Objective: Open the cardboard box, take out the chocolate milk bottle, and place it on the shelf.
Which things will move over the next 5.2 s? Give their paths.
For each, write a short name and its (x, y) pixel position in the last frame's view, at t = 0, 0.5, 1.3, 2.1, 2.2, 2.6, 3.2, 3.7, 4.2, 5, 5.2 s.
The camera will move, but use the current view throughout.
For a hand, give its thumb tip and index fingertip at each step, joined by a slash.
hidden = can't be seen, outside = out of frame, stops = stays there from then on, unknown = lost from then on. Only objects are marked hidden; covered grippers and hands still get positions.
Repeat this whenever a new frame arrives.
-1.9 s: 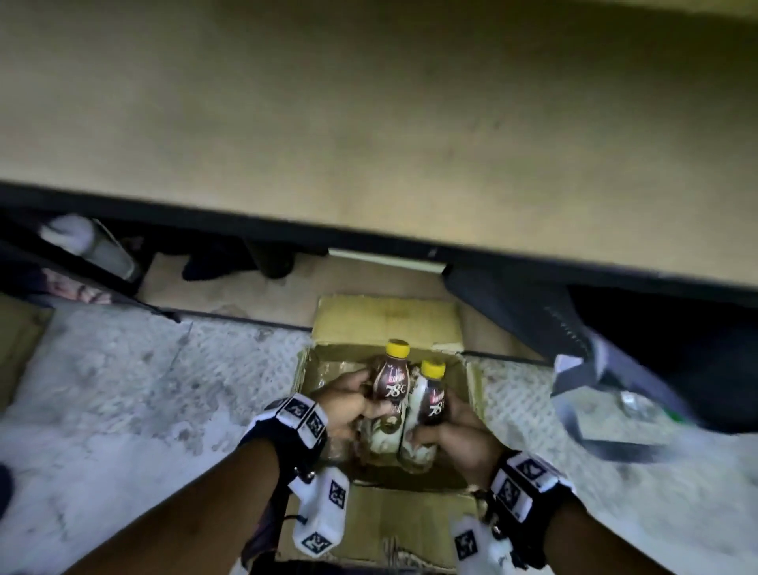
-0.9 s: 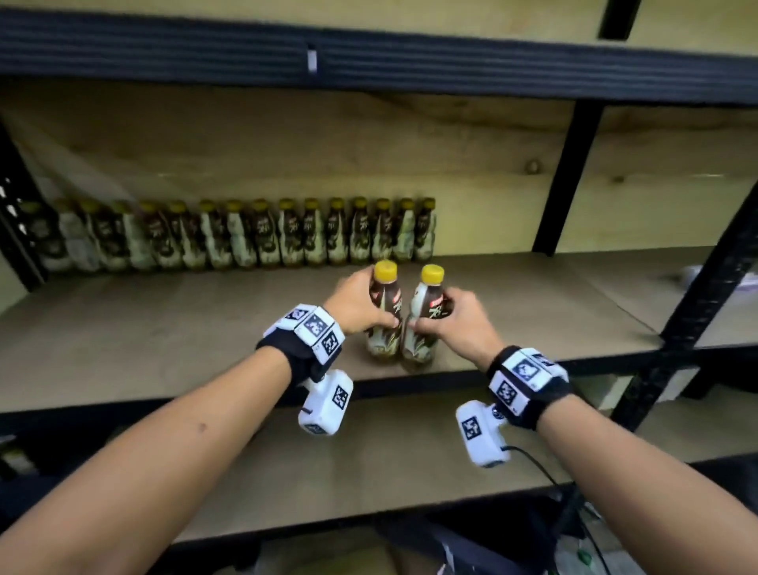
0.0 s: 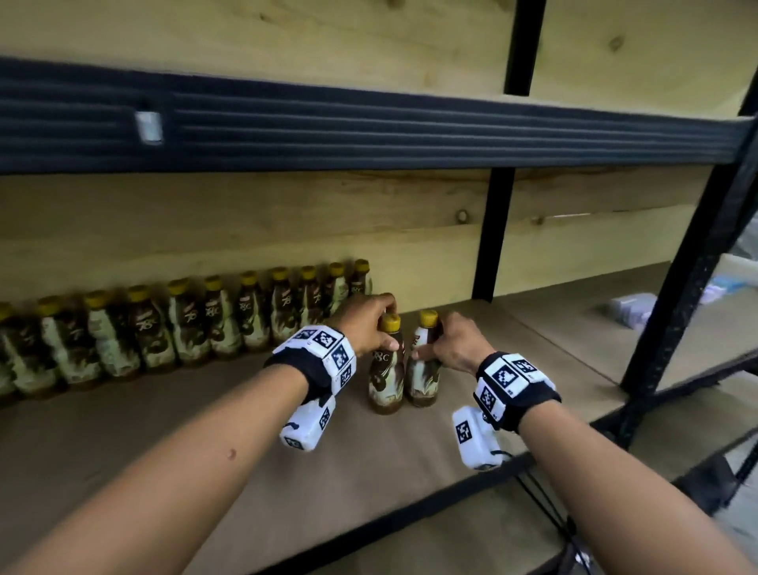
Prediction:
chocolate milk bottle with yellow cap: (386, 365) (392, 297) (386, 292) stops
chocolate milk bottle with yellow cap: (424, 359) (412, 301) (404, 290) stops
left hand: (398, 344)/(392, 316) (392, 277)/(393, 261) (391, 292)/(383, 264) (342, 301)/(340, 275) (345, 302)/(340, 281) (349, 296)/(344, 260) (317, 348)/(317, 344) outside outside outside outside
right hand: (412, 357)/(425, 342) (405, 297)/(412, 278) (401, 313)/(410, 295) (387, 298)/(375, 258) (388, 297)/(379, 261) (388, 299)/(381, 252) (346, 370)/(351, 348) outside outside outside outside

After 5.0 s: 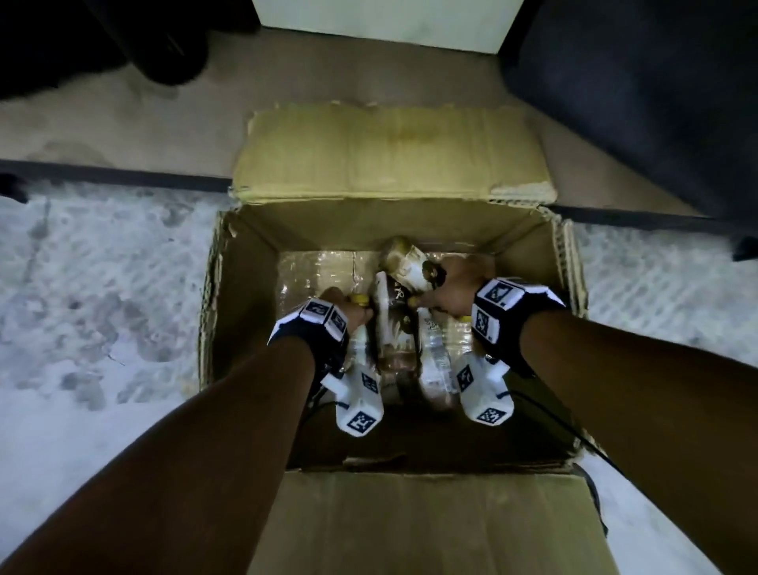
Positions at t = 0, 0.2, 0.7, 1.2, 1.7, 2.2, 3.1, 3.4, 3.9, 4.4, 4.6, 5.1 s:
chocolate milk bottle with yellow cap: (359, 338) (356, 336) (446, 264) hidden hidden hidden hidden hidden hidden hidden hidden hidden
chocolate milk bottle with yellow cap: (417, 268) (442, 304) outside hidden hidden hidden hidden hidden hidden hidden hidden hidden
left hand: (363, 309)/(355, 302) (360, 302)/(355, 302) (551, 210)/(545, 119) unknown
right hand: (405, 303)/(427, 281) (426, 313)/(447, 305) unknown

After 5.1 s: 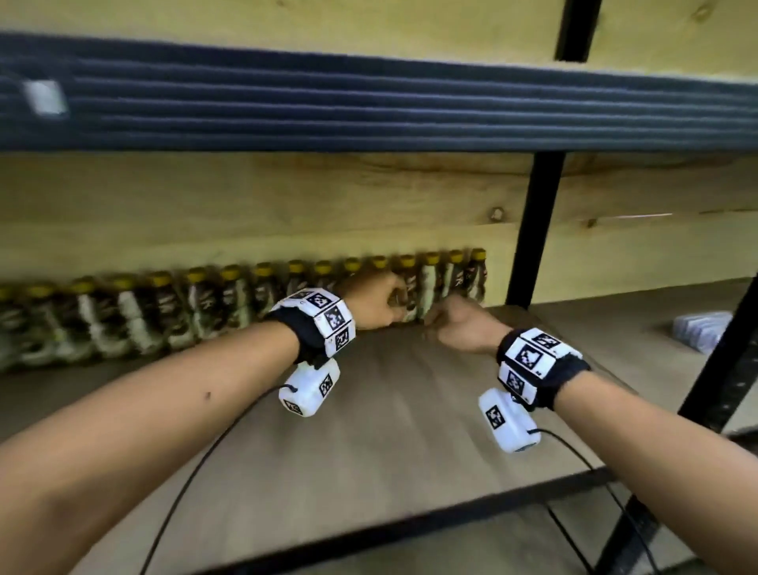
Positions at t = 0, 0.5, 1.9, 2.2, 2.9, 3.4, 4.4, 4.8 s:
chocolate milk bottle with yellow cap: outside outside outside outside outside outside (258, 475) (372, 432)
chocolate milk bottle with yellow cap: outside outside outside outside outside outside (304, 487) (458, 455)
left hand: (401, 312)/(400, 307) outside outside outside outside outside/(270, 561) (250, 491)/(255, 425) (373, 442)/(380, 383)
right hand: (427, 336)/(424, 330) outside outside outside outside outside (290, 471)/(323, 426) (439, 437)/(467, 399)

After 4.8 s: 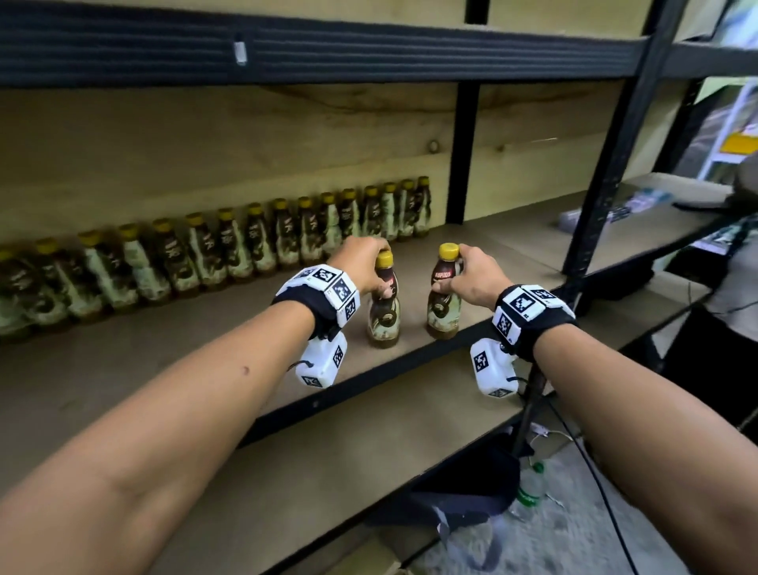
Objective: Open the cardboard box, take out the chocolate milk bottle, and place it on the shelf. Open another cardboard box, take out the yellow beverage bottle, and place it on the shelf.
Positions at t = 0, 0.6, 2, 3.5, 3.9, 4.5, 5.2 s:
chocolate milk bottle with yellow cap: (384, 299) (461, 226) (449, 191) hidden hidden hidden hidden
chocolate milk bottle with yellow cap: (445, 292) (491, 229) (461, 190) hidden hidden hidden hidden
cardboard chocolate milk box: (361, 561) (361, 561) (361, 561) (361, 561) outside outside outside
left hand: (391, 296)/(386, 262) (469, 220)/(460, 200) (448, 179)/(445, 168) outside unknown
right hand: (431, 287)/(443, 263) (485, 225)/(492, 214) (456, 198)/(458, 193) outside unknown

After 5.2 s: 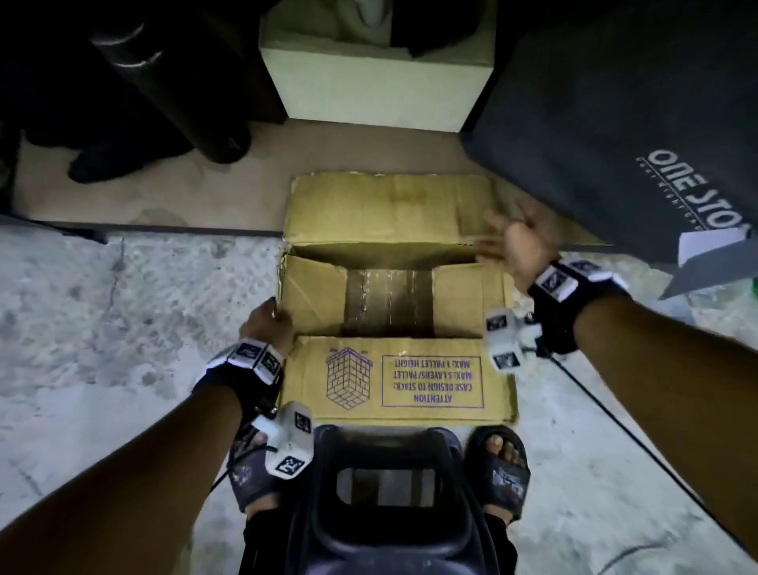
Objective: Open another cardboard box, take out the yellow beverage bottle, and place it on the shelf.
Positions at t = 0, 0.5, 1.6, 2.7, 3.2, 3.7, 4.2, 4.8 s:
cardboard chocolate milk box: (394, 311) (392, 326) (96, 337) stops
left hand: (282, 313)/(278, 301) (294, 346)/(295, 343) outside outside outside outside outside outside
right hand: (488, 217)/(501, 201) (498, 343)/(497, 330) (23, 371)/(43, 332) outside outside outside outside outside

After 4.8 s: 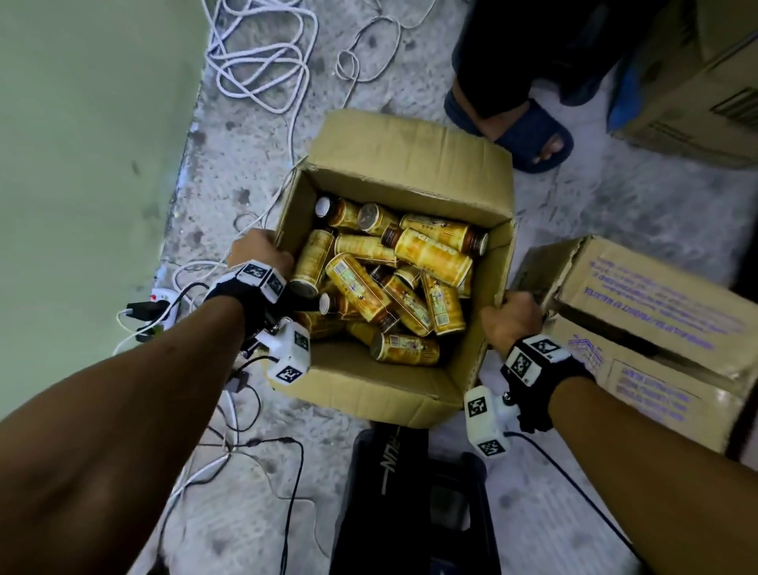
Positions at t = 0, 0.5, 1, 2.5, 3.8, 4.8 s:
cardboard yellow beverage box: (388, 279) outside outside outside outside outside
yellow beverage bottle: (429, 255) (429, 255) (429, 255) (429, 255) (601, 514) outside
yellow beverage bottle: (442, 303) (442, 303) (442, 303) (442, 303) outside hidden
left hand: (281, 258)/(285, 257) (381, 354)/(395, 301) outside outside outside unknown
right hand: (489, 311)/(491, 308) outside outside outside outside unknown

